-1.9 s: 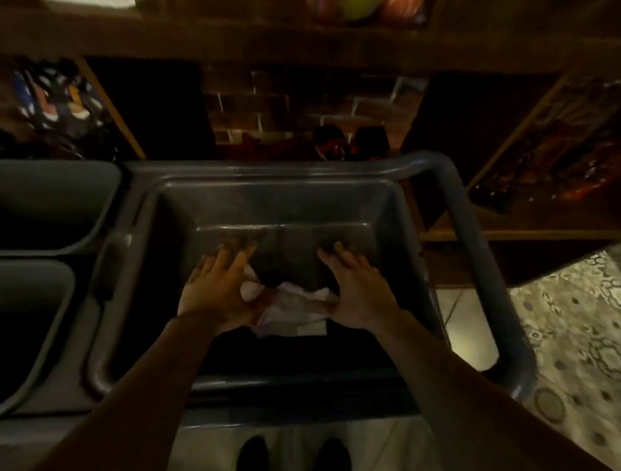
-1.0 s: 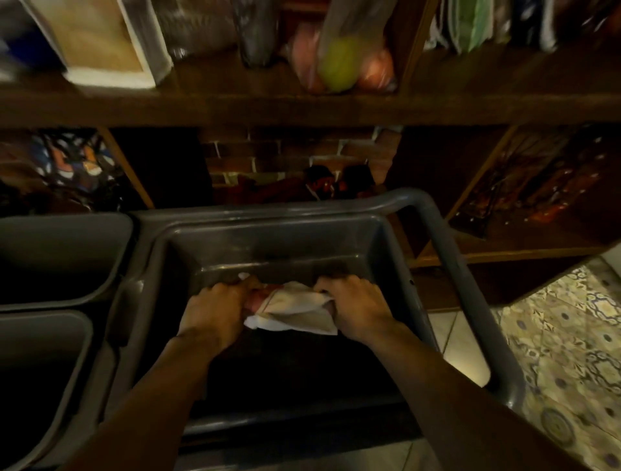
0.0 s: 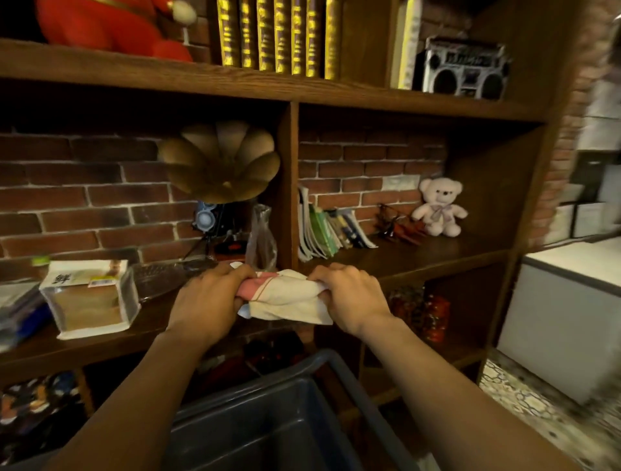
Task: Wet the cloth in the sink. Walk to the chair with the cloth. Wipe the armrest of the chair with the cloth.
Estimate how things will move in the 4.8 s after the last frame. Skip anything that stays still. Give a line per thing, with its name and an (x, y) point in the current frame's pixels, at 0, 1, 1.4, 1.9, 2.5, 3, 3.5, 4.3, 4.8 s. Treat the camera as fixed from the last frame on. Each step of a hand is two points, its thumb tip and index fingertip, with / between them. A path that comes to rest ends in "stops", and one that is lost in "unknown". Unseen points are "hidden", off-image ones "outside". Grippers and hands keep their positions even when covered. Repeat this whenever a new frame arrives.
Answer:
white cloth with pink stripes: (283, 296) outside outside outside outside outside outside outside outside
left hand: (246, 300)/(256, 270) outside outside outside outside outside outside outside outside
right hand: (323, 291)/(307, 281) outside outside outside outside outside outside outside outside

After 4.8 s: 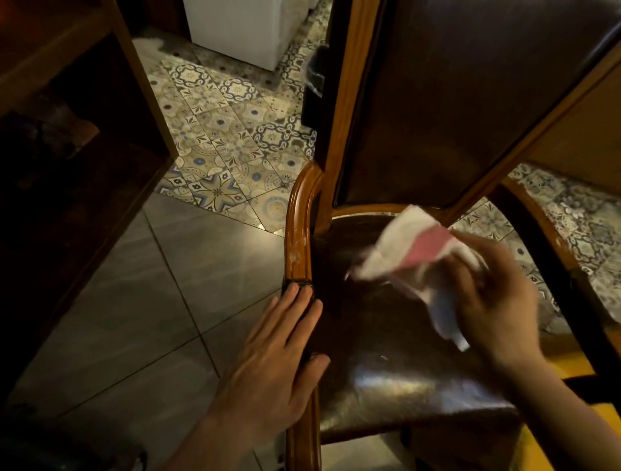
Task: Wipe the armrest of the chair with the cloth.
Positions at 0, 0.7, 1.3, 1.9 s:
white cloth with pink stripes: (419, 260) (288, 176) (288, 199) (291, 252)
left hand: (326, 350)/(319, 297) (332, 376)/(318, 308) (326, 353)/(314, 296) (293, 360)/(317, 313)
right hand: (452, 258)/(448, 238) (297, 206)/(282, 184) (295, 235)/(280, 212) (301, 292)/(289, 265)

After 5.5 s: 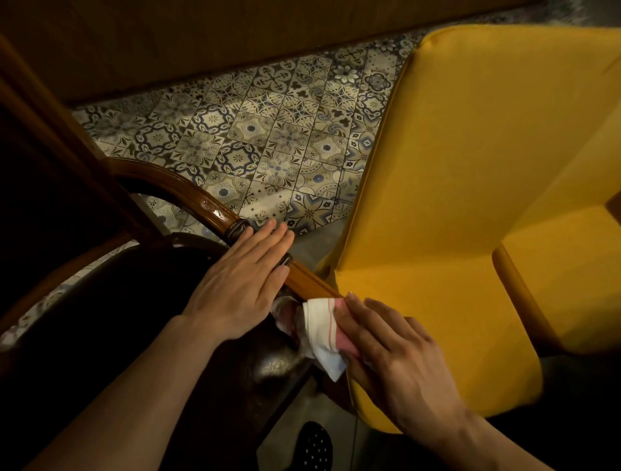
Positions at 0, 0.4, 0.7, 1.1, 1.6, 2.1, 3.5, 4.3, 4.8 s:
white cloth with pink stripes: (325, 331) (316, 319) (292, 302) (330, 271) (190, 166) (143, 178) (224, 225) (225, 185) hidden
left hand: (283, 262)/(290, 228) (284, 263)/(290, 229) (283, 261)/(290, 229) (283, 260)/(288, 228) (288, 260)/(290, 228) (287, 262)/(283, 232) (242, 269)/(231, 263) (129, 224)/(139, 135) unknown
right hand: (345, 351)/(342, 307) (327, 331)/(324, 291) (292, 301)/(289, 266) (365, 237)/(360, 225) (212, 165)/(198, 144) (165, 199)/(150, 181) (238, 239)/(233, 232) (321, 213)/(284, 125) unknown

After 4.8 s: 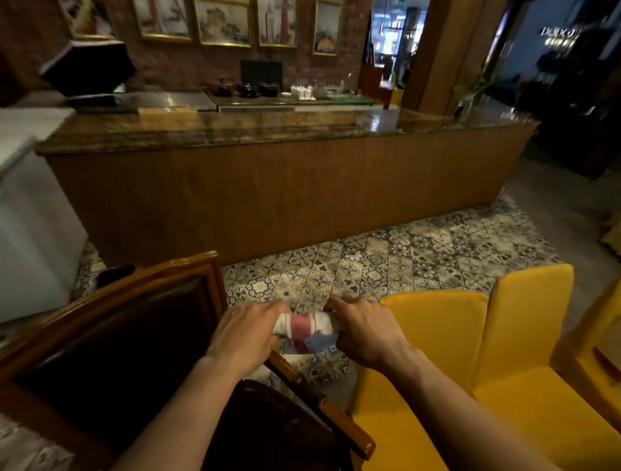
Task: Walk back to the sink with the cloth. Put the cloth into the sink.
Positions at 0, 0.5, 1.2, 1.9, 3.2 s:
white cloth with pink stripes: (307, 328) (263, 318) hidden hidden hidden
left hand: (280, 337)/(290, 314) (232, 336)/(240, 308) unknown
right hand: (338, 330)/(325, 307) (302, 303)/(288, 287) unknown

